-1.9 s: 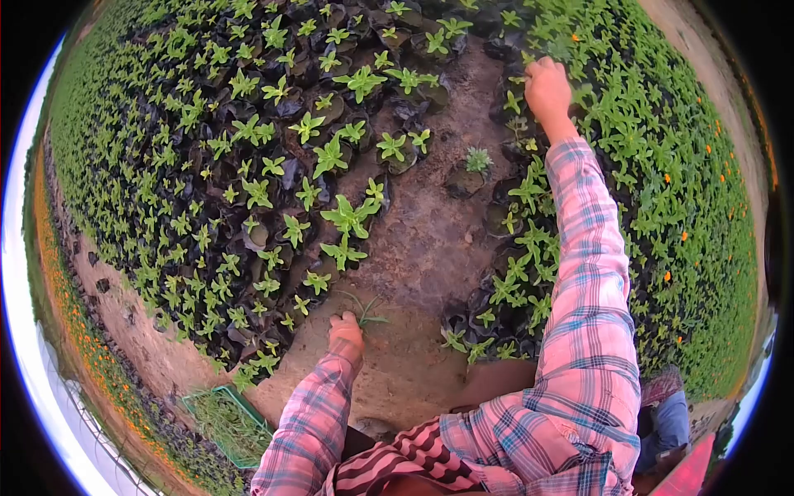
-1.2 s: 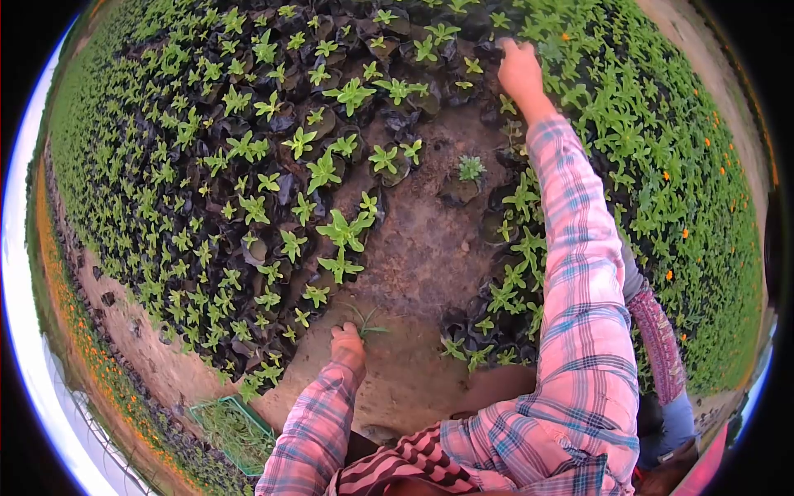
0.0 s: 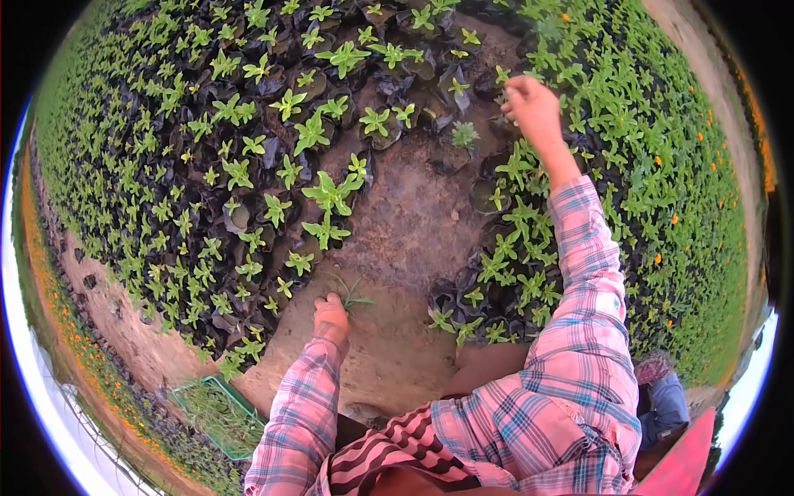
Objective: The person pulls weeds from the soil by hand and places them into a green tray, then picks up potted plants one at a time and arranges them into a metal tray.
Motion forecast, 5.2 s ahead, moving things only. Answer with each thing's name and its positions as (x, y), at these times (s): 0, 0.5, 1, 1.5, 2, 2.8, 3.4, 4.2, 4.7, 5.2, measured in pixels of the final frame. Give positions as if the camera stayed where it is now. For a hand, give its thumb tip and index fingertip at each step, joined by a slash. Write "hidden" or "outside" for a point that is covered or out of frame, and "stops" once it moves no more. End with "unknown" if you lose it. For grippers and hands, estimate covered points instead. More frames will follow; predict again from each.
bunch of pulled weeds: (349, 296) (348, 294) (349, 290) (366, 292) (350, 298) (351, 303) (361, 303) (373, 305) (397, 317) (362, 303)
leafy seedling in black bag: hidden hidden hidden hidden (519, 152) (400, 156) (409, 185) (433, 233) stops
left hand: (346, 315)/(332, 300) (346, 314)/(332, 299) (343, 313)/(335, 298) (368, 307)/(370, 290) (356, 314)/(358, 306) (356, 319)/(355, 309) (365, 314)/(366, 310) (368, 313)/(374, 306) (395, 329)/(399, 310) (365, 315)/(366, 302)
right hand: (509, 90)/(505, 87) (509, 120)/(512, 114) (477, 131)/(476, 123) (382, 307)/(374, 296) (499, 183)/(498, 178) (407, 198)/(407, 193) (433, 215)/(440, 208) (398, 330)/(395, 324) (407, 353)/(404, 346) (563, 172)/(562, 159)

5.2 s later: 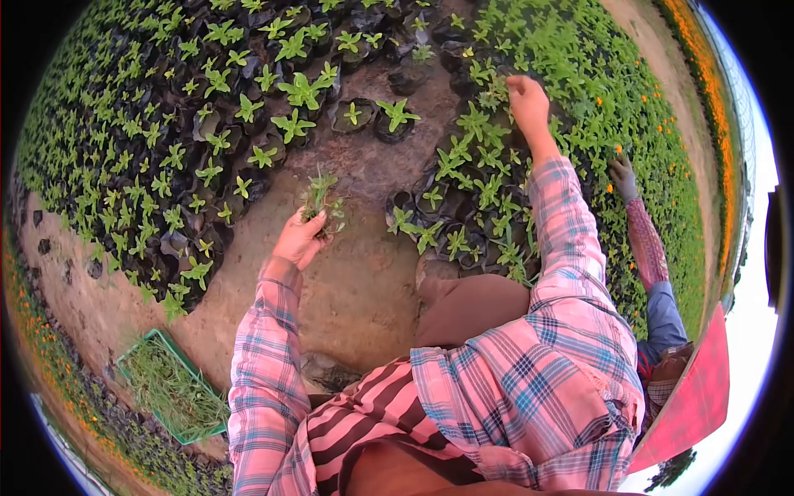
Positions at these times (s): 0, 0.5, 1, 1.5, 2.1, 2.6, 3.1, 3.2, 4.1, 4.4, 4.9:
bunch of pulled weeds: (320, 201) (322, 205) (327, 201) (321, 202) (323, 200) (317, 200) (198, 183) (166, 232) hidden hidden hidden
flowerless marigold in black bag: (414, 64) (414, 64) (414, 64) (414, 64) (414, 64) (414, 64) (423, 58) (421, 66) (210, 365) (244, 357) (243, 352)
left hand: (323, 212)/(324, 203) (325, 214)/(324, 206) (328, 209)/(331, 198) (324, 210)/(328, 201) (330, 202)/(331, 193) (324, 203)/(324, 193) (216, 207)/(215, 201) (177, 244)/(179, 236) (210, 370)/(204, 362) (251, 350)/(233, 344) (255, 345)/(245, 343)
right hand: (510, 88)/(508, 79) (503, 103)/(505, 100) (500, 66)/(501, 74) (465, 62)/(465, 73) (416, 103)/(419, 100) (443, 111)/(443, 109) (437, 80)/(425, 70) (440, 81)/(429, 70) (206, 337)/(198, 339) (248, 336)/(244, 335) (242, 324)/(237, 322)

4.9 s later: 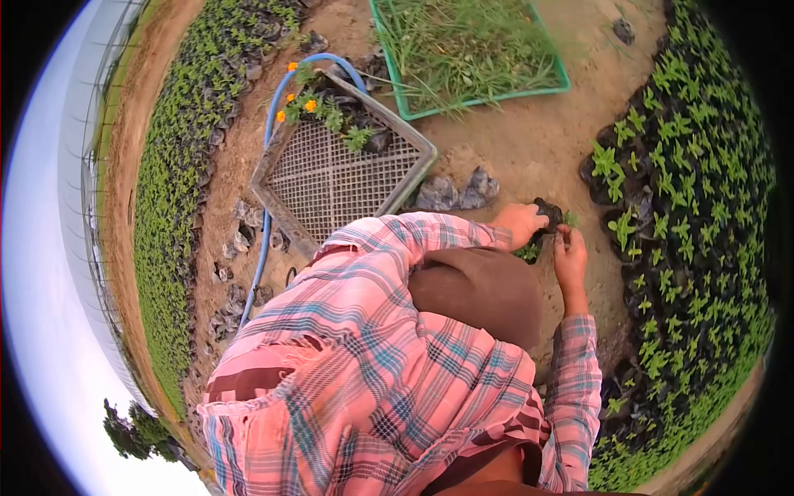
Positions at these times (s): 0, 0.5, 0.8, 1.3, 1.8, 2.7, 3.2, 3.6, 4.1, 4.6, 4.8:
small seedling in black bag: (627, 380) (627, 380) (627, 380) (627, 380) (628, 379) (571, 190) (574, 192) (573, 191) (580, 196) stops
leafy seedling in black bag: (613, 405) (613, 405) (613, 405) (613, 405) (615, 406) (599, 226) stops
flowerless marigold in black bag: (541, 228) (393, 174) (401, 157) (372, 144) (390, 146) (442, 155) hidden hidden hidden hidden hidden
pair of seedlings in black bags: hidden hidden hidden hidden (562, 394) (562, 394) (564, 394) (561, 392) (614, 312) (604, 276) (604, 276)
left hand: (531, 232)/(539, 225) (374, 180)/(384, 165) (390, 151)/(393, 149) (357, 142)/(372, 134) (563, 252)/(568, 252) (561, 174)/(558, 181) (571, 178)/(569, 176) (565, 177)/(563, 178) (546, 193)/(543, 203) (566, 292)/(561, 286) (571, 295)/(568, 288)
right hand: (560, 237)/(562, 229) (601, 243)/(602, 238) (596, 241)/(598, 237) (584, 282)/(587, 275) (612, 387)/(623, 389) (574, 231)/(578, 226) (545, 391)/(555, 400) (548, 381)/(552, 389) (595, 321)/(598, 323) (560, 393)/(565, 395) (555, 418)/(561, 424)

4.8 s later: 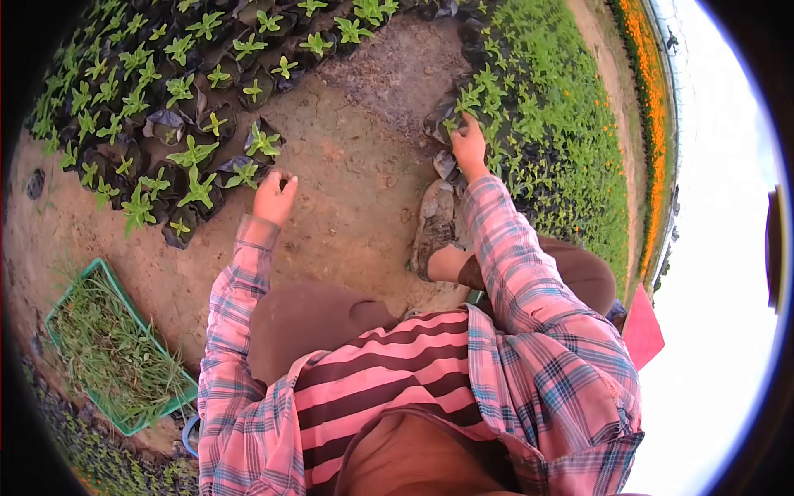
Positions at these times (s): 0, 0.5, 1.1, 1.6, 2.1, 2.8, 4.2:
pair of seedlings in black bags: (449, 122) (403, 96) (308, 103) stops
seedling in black bag: hidden hidden (489, 81) (465, 81) (383, 67) (359, 78) (359, 78)
leafy seedling in black bag: hidden hidden hidden hidden (500, 81) (493, 73) (421, 32)
left hand: (293, 179)/(288, 181) (302, 185)/(294, 179) (297, 174)/(283, 166) (276, 200)/(265, 203) (260, 218)/(250, 217) (334, 146)/(319, 142) (343, 158)/(319, 135)
right hand: (459, 130)/(467, 119) (404, 99)/(412, 101) (451, 109)/(452, 109) (457, 98)/(459, 93) (402, 83)/(397, 76) (470, 86)/(470, 87) (468, 35)/(470, 29)

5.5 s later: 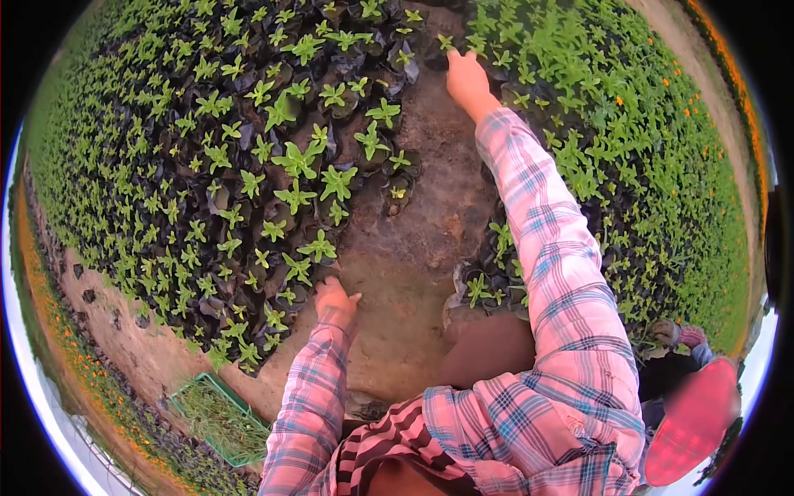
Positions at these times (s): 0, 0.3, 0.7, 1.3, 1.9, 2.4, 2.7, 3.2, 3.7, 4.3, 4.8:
small seedling in black bag: (442, 50) (444, 58) (437, 106) (439, 109) (439, 109) (439, 109) (439, 109) (439, 109) (439, 109) (439, 109) hidden
seedling in black bag: hidden hidden (472, 43) (464, 41) (440, 78) (440, 78) (440, 78) (440, 78) (440, 78) (440, 78) hidden
tiny seedling in black bag: hidden hidden hidden hidden (492, 56) (441, 37) (442, 34) (442, 34) (442, 34) hidden hidden
leafy seedling in black bag: hidden hidden hidden hidden (481, 24) (481, 24) (481, 26) outside (437, 5) hidden hidden
orange marigold in black bag: hidden hidden hidden hidden outside outside outside outside (486, 4) (378, 234) (385, 359)
left hand: (357, 296)/(331, 281) (358, 297)/(331, 281) (358, 298)/(332, 282) (359, 299)/(331, 283) (360, 298)/(332, 284) (359, 299)/(332, 284) (359, 300)/(331, 284) (358, 302)/(329, 284) (359, 303)/(331, 286) (357, 297)/(330, 282) (317, 374)/(310, 370)
right hand: (457, 68)/(453, 57) (459, 74)/(457, 69) (449, 122)/(445, 110) (467, 58)/(468, 53) (489, 61)/(495, 54) (440, 47)/(444, 46) (475, 41)/(482, 36) (443, 14)/(449, 13) (473, 21)/(480, 22) (387, 269)/(391, 259) (425, 351)/(416, 343)

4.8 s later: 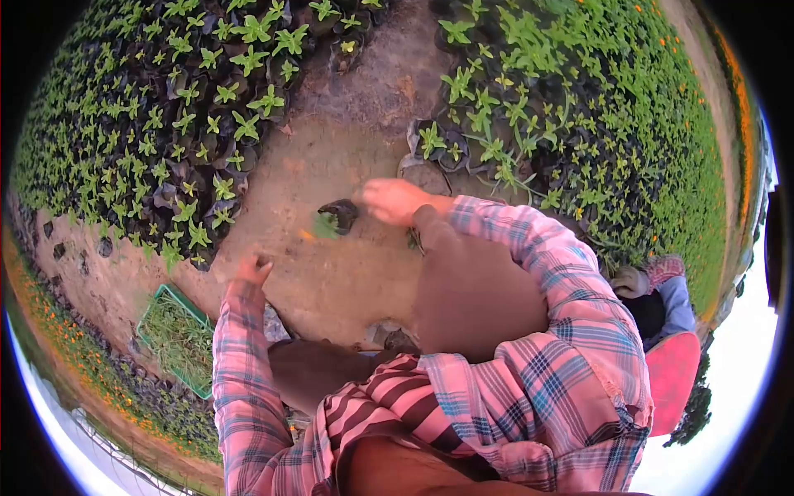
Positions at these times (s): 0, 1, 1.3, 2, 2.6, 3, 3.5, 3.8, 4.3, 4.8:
pair of seedlings in grey-black bags: (428, 143) (344, 101) (314, 112) stops
leafy seedling in black bag: hidden (446, 95) (446, 95) (412, 91) (273, 173) stops
pair of seedlings in black bags: hidden hidden hidden hidden (464, 153) (475, 133) (328, 168) (238, 234) (257, 215) (257, 215)
left hand: (271, 264)/(265, 262) (257, 283)/(245, 289) (259, 275)/(254, 278) (256, 285)/(244, 286) (260, 283)/(254, 278) (258, 283)/(248, 281) (259, 284)/(247, 289) (261, 284)/(245, 285) (259, 281)/(254, 280) (257, 280)/(245, 284)
right hand: (378, 210)/(368, 201) (369, 117)/(363, 112) (337, 134)/(328, 125) (410, 117)/(417, 113) (329, 176)/(319, 169) (461, 148)/(479, 135) (352, 185)/(349, 177) (257, 236)/(251, 231) (421, 172)/(417, 162) (499, 182)/(510, 168)

